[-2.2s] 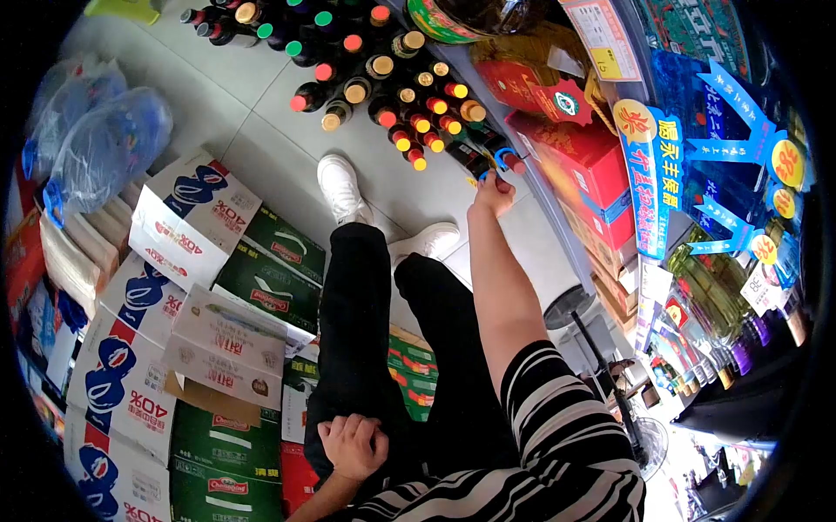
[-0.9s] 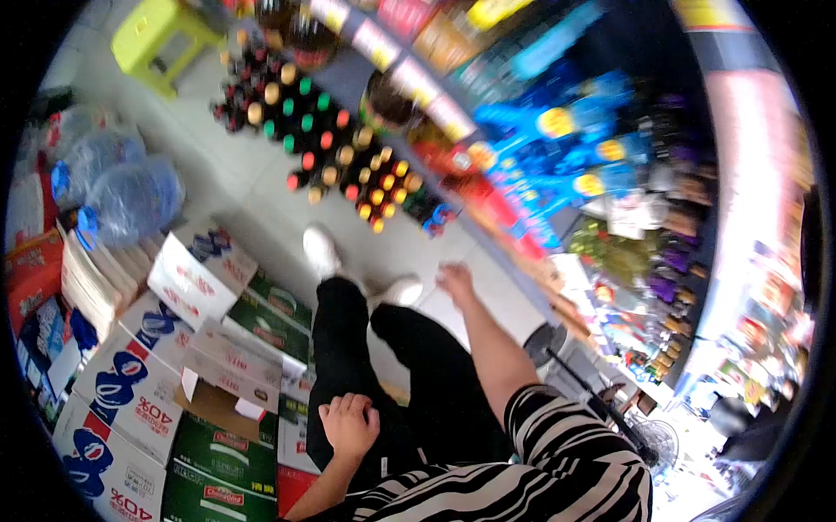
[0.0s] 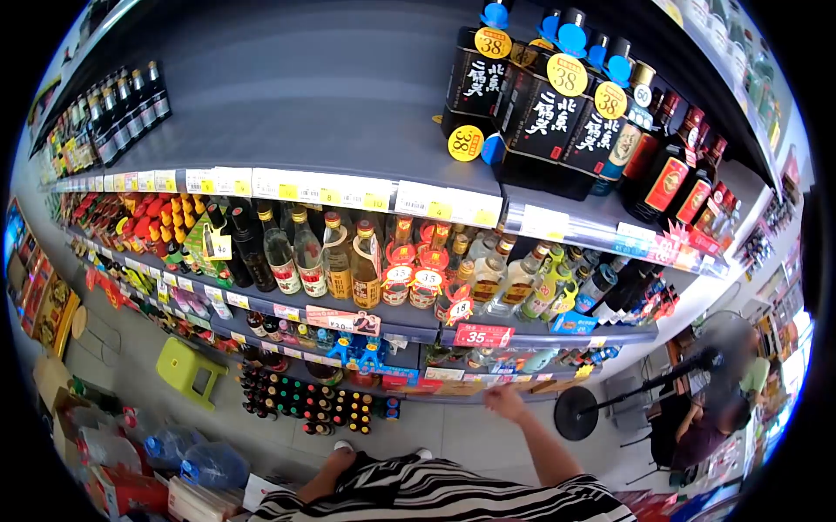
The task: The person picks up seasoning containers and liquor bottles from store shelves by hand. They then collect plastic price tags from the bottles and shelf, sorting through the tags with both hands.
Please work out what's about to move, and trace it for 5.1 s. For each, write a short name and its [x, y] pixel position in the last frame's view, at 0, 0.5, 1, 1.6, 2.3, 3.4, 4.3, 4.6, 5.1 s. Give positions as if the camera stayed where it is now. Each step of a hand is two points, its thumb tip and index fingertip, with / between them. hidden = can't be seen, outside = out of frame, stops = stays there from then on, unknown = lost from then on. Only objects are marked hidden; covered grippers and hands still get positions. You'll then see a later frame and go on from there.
black square liquor bottle with black cap: [477, 78] [477, 78] [479, 77] [491, 83] [438, 57] [568, 347] [569, 477] [549, 458] [544, 478]
round yellow and blue plastic price tags: [474, 145] [474, 145] [474, 145] [474, 145] [474, 145] [474, 145] [435, 113] [416, 115] [461, 132]
left hand: [355, 453]/[353, 454] [306, 433]/[302, 438] [289, 455]/[286, 454] [288, 441]/[290, 440] [289, 452]/[287, 451] [321, 227]/[325, 220] [423, 121]/[421, 118] [406, 128]/[405, 123] [446, 138]/[451, 133]
right hand: [485, 397]/[485, 399] [453, 124]/[470, 111] [470, 8]/outside [478, 22]/[508, 22] outside [608, 271]/[667, 203] [586, 503]/[639, 464] [561, 481]/[605, 444] [556, 509]/[606, 476]

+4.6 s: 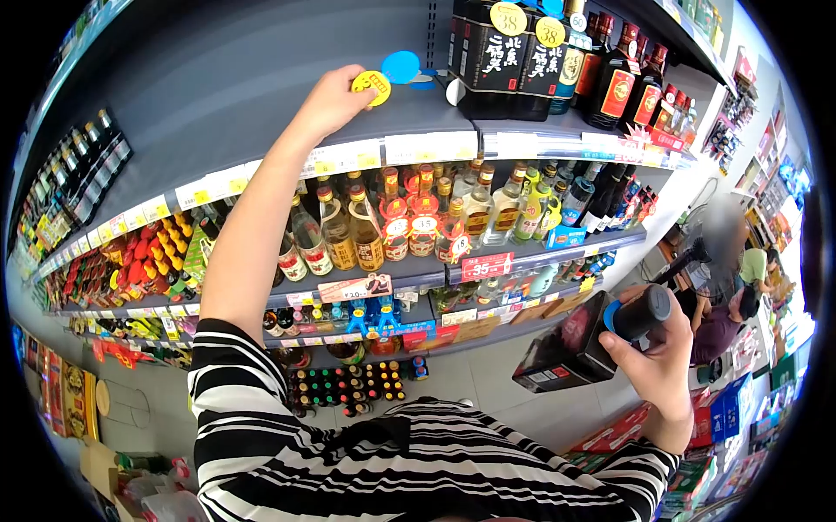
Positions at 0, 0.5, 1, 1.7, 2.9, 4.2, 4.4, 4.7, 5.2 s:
black square liquor bottle with black cap: [584, 343] [594, 363] [605, 362] [601, 357] [491, 346] [503, 335] [502, 339] [488, 351] [460, 368]
round yellow and blue plastic price tags: [385, 78] [425, 85] [448, 100] [417, 79] [290, 230] [414, 308] [422, 329] [414, 364] [422, 425]
left hand: [379, 91]/[375, 88] [413, 92]/[416, 87] [442, 100]/[443, 97] [400, 86]/[397, 87] [288, 245]/[286, 234] [421, 326]/[411, 311] [430, 344]/[420, 331] [421, 376]/[414, 368] [426, 432]/[423, 429]
right hand: [604, 340]/[627, 299] [610, 368]/[639, 326] [622, 369]/[649, 329] [621, 355]/[644, 323] [507, 331]/[525, 307] [507, 328]/[516, 311] [504, 332]/[513, 316] [489, 344]/[495, 330] [460, 361]/[466, 354]

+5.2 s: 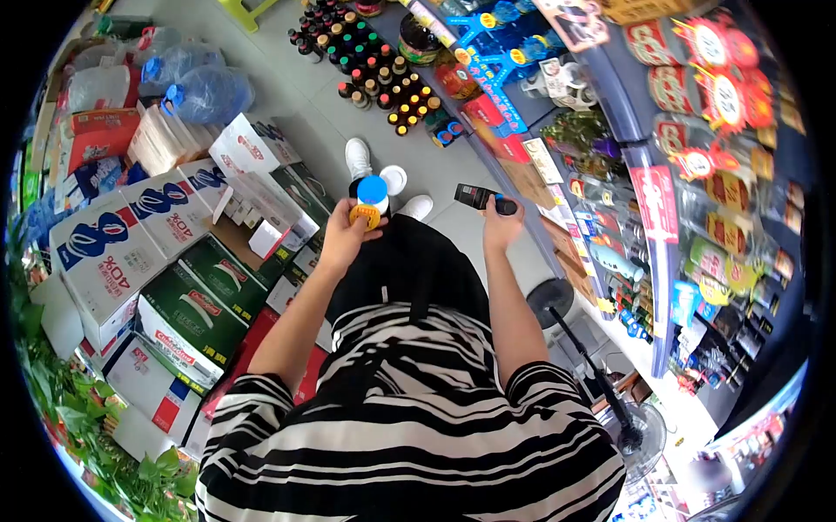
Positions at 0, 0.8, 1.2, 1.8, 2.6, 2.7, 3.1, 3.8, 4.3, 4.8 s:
black square liquor bottle with black cap: [481, 198] [435, 157] [428, 147] stops
round yellow and blue plastic price tags: [372, 200] [385, 212] [379, 206] [378, 200] [381, 199] [382, 196] [425, 196] [534, 227] [655, 188] [776, 313]
left hand: [365, 213]/[368, 204] [378, 220]/[382, 218] [373, 210]/[377, 209] [371, 203]/[375, 203] [377, 206]/[380, 206] [378, 204]/[381, 203] [413, 207]/[420, 203] [509, 233]/[518, 224] [641, 90]/[640, 79] unknown
right hand: [493, 197]/[506, 201] [443, 151]/[451, 159] [432, 143]/[439, 150] [432, 140]/[438, 146] [435, 150]/[446, 158] [439, 161]/[445, 167] [459, 186]/[447, 185] [554, 239]/[554, 217] [672, 211]/[669, 193] [776, 333]/[776, 317]

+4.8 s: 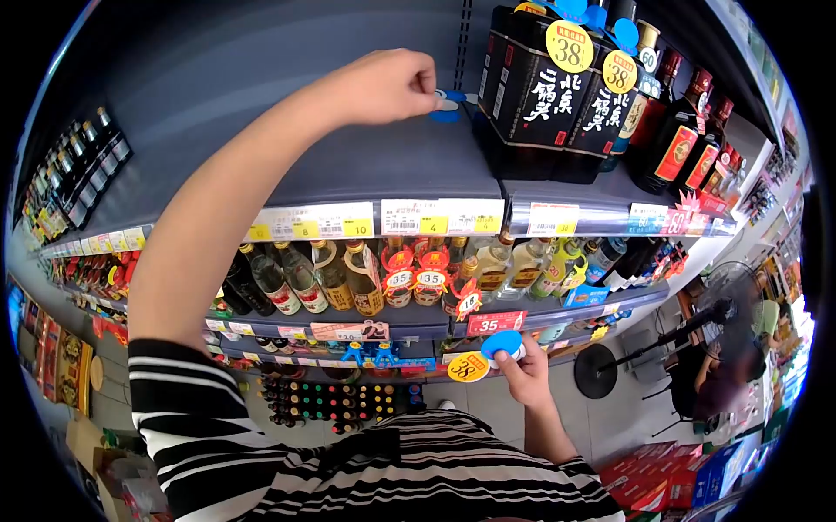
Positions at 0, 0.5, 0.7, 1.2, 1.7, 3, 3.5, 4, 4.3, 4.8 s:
round yellow and blue plastic price tags: [486, 355] [509, 352] [505, 351] [500, 353] [502, 350] [491, 342] [442, 299] [387, 347] [379, 363] [371, 378]
bunch of white, blue and yellow price tags: [445, 107] [436, 109] [437, 109] [435, 109] [426, 95] [385, 67] [406, 256] [387, 324] [381, 344] [374, 360]
left hand: [434, 107]/[420, 96] [448, 121]/[441, 96] [451, 123]/[446, 100] [449, 122]/[447, 99] [450, 114]/[445, 106] [369, 54]/[379, 45] [373, 282]/[387, 254] [370, 355]/[377, 330] [362, 374]/[368, 355] [369, 394]/[383, 377]
right hand: [497, 354]/[496, 348] [518, 350]/[518, 345] [514, 350]/[515, 343] [510, 351]/[509, 345] [513, 349]/[512, 342] [506, 340]/[506, 330] [464, 304]/[465, 282] [404, 344]/[433, 313] [392, 363]/[407, 343] [378, 374]/[385, 347]

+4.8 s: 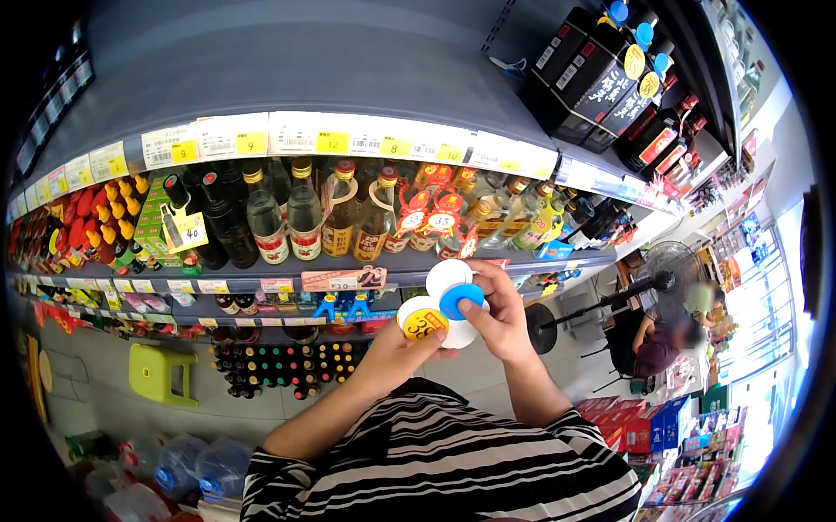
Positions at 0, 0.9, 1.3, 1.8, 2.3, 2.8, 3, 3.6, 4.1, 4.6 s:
round yellow and blue plastic price tags: [444, 313] [464, 311] [474, 317] [452, 322] [431, 345] [413, 354] [407, 351] [396, 339] [408, 338] [411, 339]
bunch of white, blue and yellow price tags: [445, 294] [467, 293] [468, 302] [458, 342] [439, 355] [409, 371] [404, 372] [405, 361] stops
left hand: [444, 330]/[448, 313] [465, 324]/[466, 308] [467, 333]/[467, 317] [445, 336]/[445, 311] [425, 351]/[422, 330] [399, 361]/[399, 343] [395, 362]/[398, 344] [392, 356]/[393, 337] [398, 358]/[392, 335] [404, 359]/[397, 333]
right hand: [459, 306]/[462, 278] [493, 288]/[487, 286] [512, 290]/[509, 287] [523, 299]/[521, 296] [498, 321]/[501, 312] [465, 370]/[466, 372] [454, 368]/[449, 371] [444, 341]/[444, 325] [451, 325]/[452, 311] [434, 329]/[436, 316]

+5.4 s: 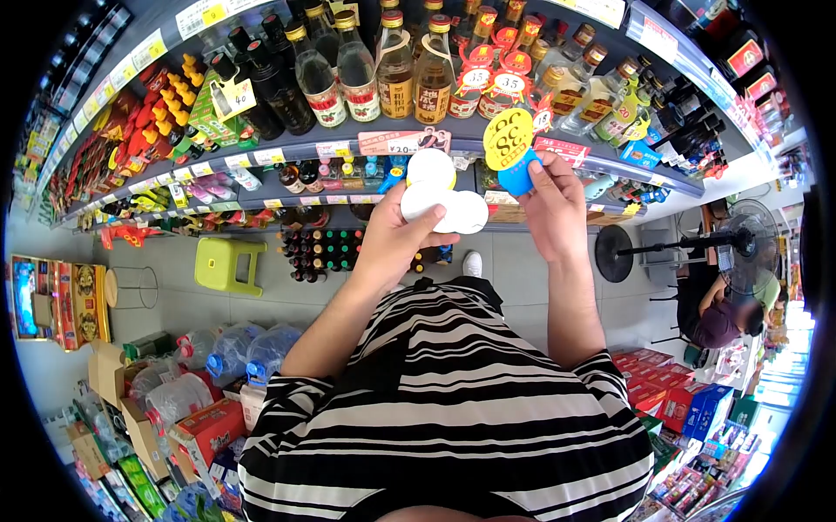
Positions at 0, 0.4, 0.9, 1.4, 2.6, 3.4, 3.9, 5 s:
round yellow and blue plastic price tags: [513, 154] [476, 204] [477, 192] [480, 188] [460, 218] [459, 209] [498, 190] [484, 197]
bunch of white, blue and yellow price tags: [438, 196] [425, 183] [434, 198] [431, 199] [423, 187] [417, 178] [424, 186] [429, 189]
left hand: [440, 207]/[439, 182] [436, 200]/[434, 179] [419, 186]/[435, 180] [410, 187]/[426, 181] [405, 181]/[421, 176] [413, 185]/[426, 180] [410, 183]/[419, 174] [411, 185]/[419, 167]
right hand: [536, 163]/[526, 157] [505, 202]/[498, 198] [507, 195]/[500, 193] [509, 192]/[505, 188] [499, 211]/[496, 203] [482, 209]/[486, 199] [518, 191]/[519, 170] [508, 202]/[510, 187]

